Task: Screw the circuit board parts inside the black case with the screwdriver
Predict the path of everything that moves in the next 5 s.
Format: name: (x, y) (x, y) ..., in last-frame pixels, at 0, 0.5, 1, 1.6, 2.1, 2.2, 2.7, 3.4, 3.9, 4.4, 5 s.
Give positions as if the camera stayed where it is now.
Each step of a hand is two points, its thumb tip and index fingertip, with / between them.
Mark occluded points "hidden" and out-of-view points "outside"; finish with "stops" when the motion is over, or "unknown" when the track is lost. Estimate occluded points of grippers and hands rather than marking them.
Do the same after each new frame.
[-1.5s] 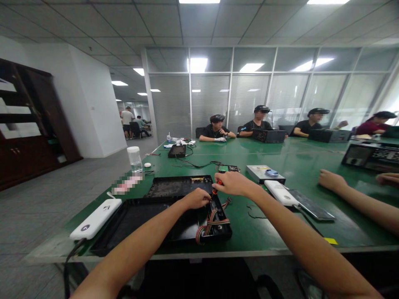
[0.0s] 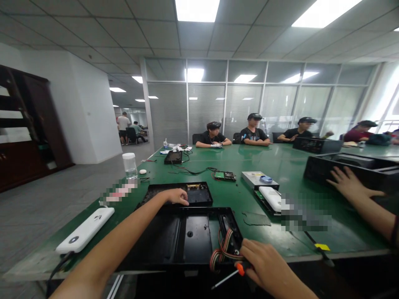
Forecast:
orange-handled screwdriver: (237, 271) (229, 247) (225, 218) (221, 195) (221, 195) (222, 195) (222, 192) (222, 197) (221, 200) (213, 198) (208, 199)
black case with ribbon cables: (176, 238) (164, 240) (172, 185) (171, 194) stops
black cover with small yellow circuit board: (177, 195) (178, 182) (171, 207) (165, 228) stops
left hand: (186, 207)/(186, 202) (182, 194)/(181, 191) (180, 231)/(178, 230) (195, 224)/(197, 219) (204, 217)/(205, 218) (206, 217)/(206, 218) (207, 212)/(207, 213) (204, 213)/(205, 210) stops
right hand: (248, 264)/(243, 262) (235, 243)/(233, 241) (213, 203)/(211, 203) (221, 198)/(224, 202) (221, 198)/(225, 202) (220, 197)/(225, 202) (221, 197)/(224, 198) (228, 189)/(230, 193) (225, 192)/(227, 196) (212, 187)/(214, 185) (204, 189)/(212, 188)

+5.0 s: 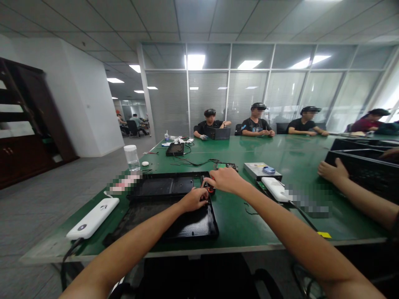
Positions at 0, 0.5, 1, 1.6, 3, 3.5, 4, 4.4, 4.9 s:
orange-handled screwdriver: (211, 189) (212, 188) (232, 183) (234, 174) (214, 212) (219, 197) (223, 185) (218, 186) (219, 186)
black case with ribbon cables: (172, 185) (172, 185) (172, 185) (172, 185) (177, 177) (179, 205) (171, 212) stops
black cover with small yellow circuit board: (168, 218) (168, 218) (168, 218) (168, 218) (176, 204) (180, 193) (184, 183) stops
left hand: (206, 204)/(207, 200) (206, 204)/(208, 200) (207, 203)/(210, 200) (210, 207)/(210, 208) (194, 192)/(193, 188) (193, 233)/(192, 227) (192, 230)/(189, 220) (191, 193)/(192, 192) (193, 198)/(195, 197)
right hand: (207, 180)/(214, 179) (212, 178)/(219, 179) (243, 175)/(241, 180) (237, 176)/(236, 179) (216, 217)/(218, 215) unknown

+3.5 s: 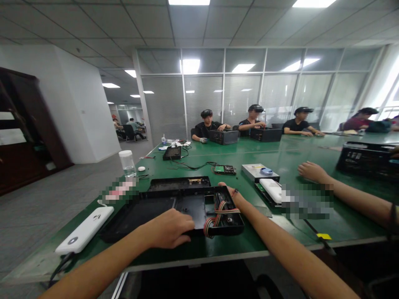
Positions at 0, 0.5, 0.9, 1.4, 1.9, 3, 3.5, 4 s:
orange-handled screwdriver: (217, 202) (220, 190) (216, 191) (216, 190) (217, 190) (218, 189) (218, 189) (232, 192)
black case with ribbon cables: (175, 213) (167, 221) (165, 225) stops
black cover with small yellow circuit board: (177, 200) (181, 189) stops
left hand: (190, 244)/(189, 237) (189, 240)/(186, 228) (188, 199)/(189, 198) (190, 204)/(192, 203) (197, 197)/(198, 198) (210, 202)/(210, 203) stops

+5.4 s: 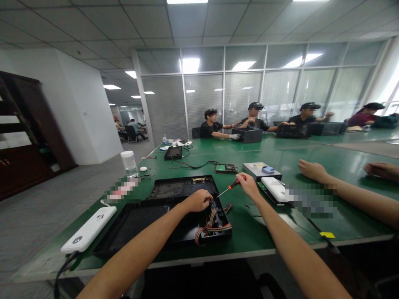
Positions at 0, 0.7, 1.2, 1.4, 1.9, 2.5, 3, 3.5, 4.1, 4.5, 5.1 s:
orange-handled screwdriver: (229, 188) (230, 183) (229, 183) (229, 184) (229, 183) (229, 184) (235, 165) (226, 238) (247, 256) (224, 219) (221, 187)
black case with ribbon cables: (166, 223) (166, 223) (166, 223) (166, 223) (166, 223) (166, 223) (166, 223) (163, 224) (178, 228) (174, 207) (177, 187)
black cover with small yellow circuit board: (182, 188) (182, 188) (182, 188) (182, 188) (182, 188) (182, 188) (182, 188) (182, 188) (184, 187) (187, 178) (178, 221)
left hand: (210, 201)/(213, 201) (215, 200)/(216, 197) (218, 201)/(219, 202) (216, 201)/(217, 200) (216, 202)/(217, 200) (206, 194)/(209, 193) (190, 207)/(194, 208) (189, 200)/(193, 201) (186, 200)/(186, 198) (187, 190)/(188, 184) (180, 246)/(178, 243)
right hand: (236, 174)/(237, 179) (241, 174)/(240, 179) (240, 174)/(240, 179) (240, 175)/(239, 180) (240, 175)/(239, 179) (240, 174)/(240, 179) (239, 175)/(238, 173) (220, 228)/(222, 228) (242, 245)/(244, 245) (225, 218)/(222, 216) (225, 196)/(218, 188)

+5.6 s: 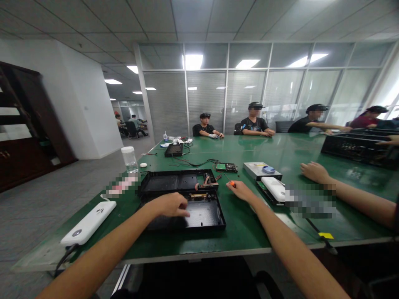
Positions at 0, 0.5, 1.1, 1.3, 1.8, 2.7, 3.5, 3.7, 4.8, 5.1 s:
orange-handled screwdriver: (231, 184) (220, 191) (220, 191) (220, 191) (220, 192) (221, 190) (223, 187) (222, 187) (225, 172) (229, 189)
left hand: (187, 216)/(184, 211) (180, 197)/(182, 192) (204, 204)/(205, 205) (204, 203)/(204, 205) (205, 202)/(205, 203) (207, 188)/(210, 188) (207, 191)/(208, 191) (209, 195)/(210, 195) (212, 201)/(213, 203) (213, 202)/(214, 203)
right hand: (228, 185)/(230, 190) (217, 194)/(223, 201) (217, 194)/(223, 200) (217, 195)/(223, 200) (217, 195)/(222, 199) (218, 194)/(223, 199) (219, 190)/(223, 195) (219, 190)/(223, 195) (236, 174)/(232, 176) (234, 177)/(235, 182)

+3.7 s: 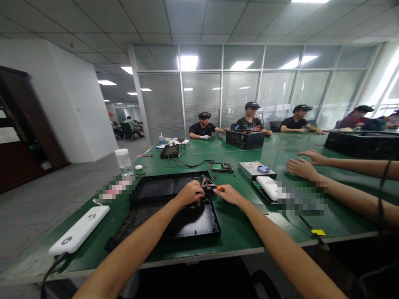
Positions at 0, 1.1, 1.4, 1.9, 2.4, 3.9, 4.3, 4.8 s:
orange-handled screwdriver: (218, 188) (221, 172) (225, 189) (221, 189) (220, 190) (234, 166) (238, 181) (232, 253)
black cover with small yellow circuit board: (167, 220) (167, 220) (167, 220) (167, 220) (167, 220) (167, 220) (167, 220) (176, 225)
left hand: (205, 196)/(205, 196) (208, 202)/(209, 205) (208, 203)/(210, 205) (208, 203)/(209, 199) (208, 203)/(211, 200) (208, 199)/(211, 198) (210, 204)/(209, 206) (178, 198)/(180, 194)
right hand: (215, 191)/(219, 196) (231, 175)/(228, 176) (229, 177)/(231, 183) (227, 180)/(228, 185) (227, 179)/(228, 185) (237, 174)/(236, 175) (230, 185)/(228, 193) (229, 247)/(234, 249)

